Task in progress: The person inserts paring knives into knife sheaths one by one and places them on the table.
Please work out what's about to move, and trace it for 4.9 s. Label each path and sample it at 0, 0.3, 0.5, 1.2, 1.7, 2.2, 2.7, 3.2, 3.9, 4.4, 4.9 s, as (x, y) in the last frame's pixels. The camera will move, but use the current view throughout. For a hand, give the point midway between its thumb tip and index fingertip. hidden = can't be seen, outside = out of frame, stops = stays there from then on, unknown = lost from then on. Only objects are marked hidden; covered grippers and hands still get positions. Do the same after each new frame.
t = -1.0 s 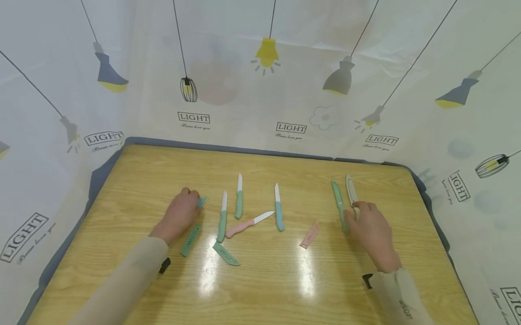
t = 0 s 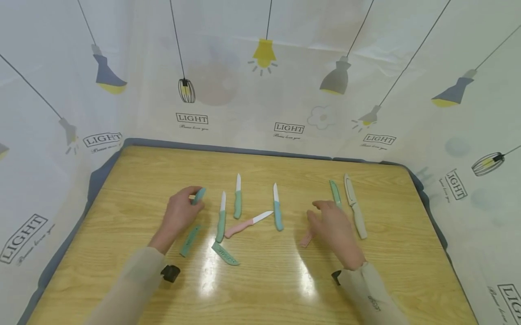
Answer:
blue knife sheath: (198, 197) (206, 202) (211, 205) (214, 207) (221, 210) (225, 209) (227, 204) (233, 201) (239, 197) (241, 198) (243, 199)
blue-handled paring knife: (277, 206) (277, 206) (277, 206) (282, 203) (284, 203) (284, 203) (289, 203) (287, 211) (285, 220) (279, 227) (277, 227)
left hand: (206, 193) (214, 193) (218, 194) (220, 197) (227, 199) (230, 199) (231, 195) (236, 190) (241, 188) (244, 190) (246, 191)
right hand: (309, 206) (290, 206) (283, 207) (285, 209) (285, 207) (286, 207) (290, 207) (288, 213) (285, 223) (280, 228) (277, 228)

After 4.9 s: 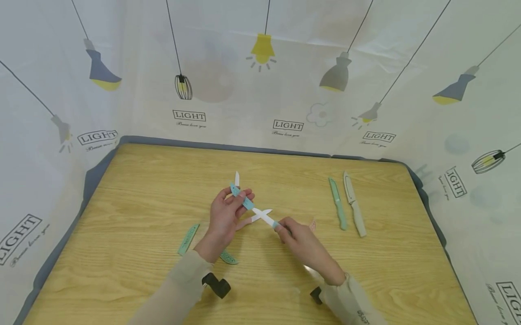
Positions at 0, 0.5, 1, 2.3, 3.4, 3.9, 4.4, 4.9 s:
blue-handled paring knife: (276, 226) (274, 225) (272, 224) (274, 222) (286, 220) (283, 222) (277, 225) (275, 225)
left hand: (244, 189) (247, 189) (252, 191) (248, 186) (233, 179) (238, 186) (244, 184) (247, 184)

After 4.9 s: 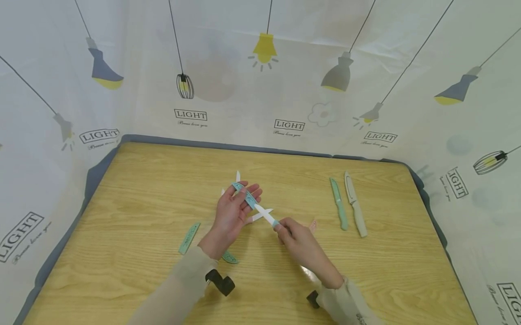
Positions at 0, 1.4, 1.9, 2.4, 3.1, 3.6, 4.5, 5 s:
blue knife sheath: (246, 195) (258, 205) (258, 207) (268, 203) (319, 186) stops
blue-handled paring knife: (276, 225) (271, 222) (271, 223) (279, 220) (325, 202) stops
left hand: (248, 184) (259, 193) (259, 194) (263, 192) (226, 190) (214, 191) (195, 196) (203, 205)
right hand: (275, 226) (269, 221) (269, 220) (280, 220) (322, 205) (327, 209) (325, 207) (325, 200)

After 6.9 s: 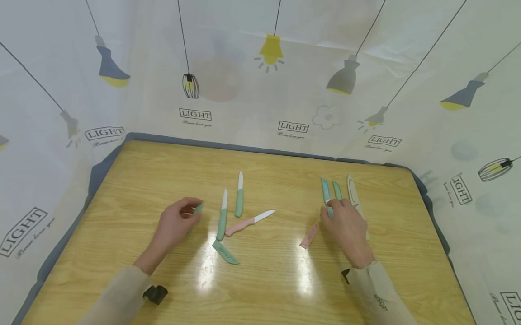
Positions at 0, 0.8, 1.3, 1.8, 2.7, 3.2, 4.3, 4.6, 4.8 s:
green knife sheath: (198, 209) (207, 210) (203, 214) (202, 215) (205, 216) (206, 216) (215, 212) (220, 207) (225, 203)
green-handled paring knife: (240, 193) (240, 193) (240, 193) (240, 193) (240, 192) (242, 191) (257, 195) (267, 200) (272, 205)
left hand: (205, 206) (210, 196) (208, 201) (207, 202) (210, 203) (211, 203) (219, 198) (224, 195) (227, 191)
right hand: (323, 205) (298, 207) (264, 199) (246, 196) (245, 196) (248, 199) (264, 198) (267, 201) (274, 206)

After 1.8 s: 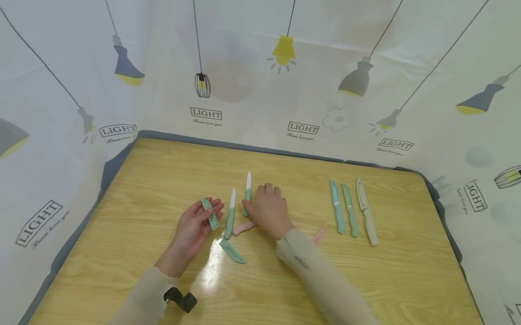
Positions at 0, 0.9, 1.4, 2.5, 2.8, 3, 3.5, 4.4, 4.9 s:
green knife sheath: (210, 213) (213, 214) (214, 214) (223, 210) (228, 206) (233, 202) (241, 200) (254, 198) (257, 199)
green-handled paring knife: (248, 193) (248, 192) (250, 191) (266, 196) (275, 200) (280, 205) (287, 218) (283, 233) (284, 234)
left hand: (215, 201) (218, 201) (219, 202) (227, 197) (232, 194) (236, 191) (243, 188) (255, 187) (259, 188)
right hand: (254, 196) (253, 195) (255, 199) (272, 199) (275, 202) (282, 207) (287, 218) (283, 233) (283, 235)

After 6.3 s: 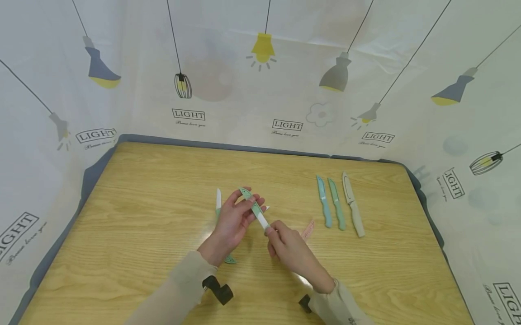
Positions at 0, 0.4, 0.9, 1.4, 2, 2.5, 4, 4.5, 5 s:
green knife sheath: (252, 201) (254, 203) (255, 202) (258, 207) (256, 207) (263, 209) (311, 186) stops
green-handled paring knife: (267, 229) (268, 227) (267, 226) (267, 225) (265, 223) (272, 226) (314, 199) stops
left hand: (254, 192) (257, 193) (257, 194) (259, 195) (259, 194) (264, 194) (229, 197) (216, 195) (207, 196)
right hand: (267, 230) (267, 228) (266, 227) (266, 225) (264, 222) (272, 223) (313, 205) stops

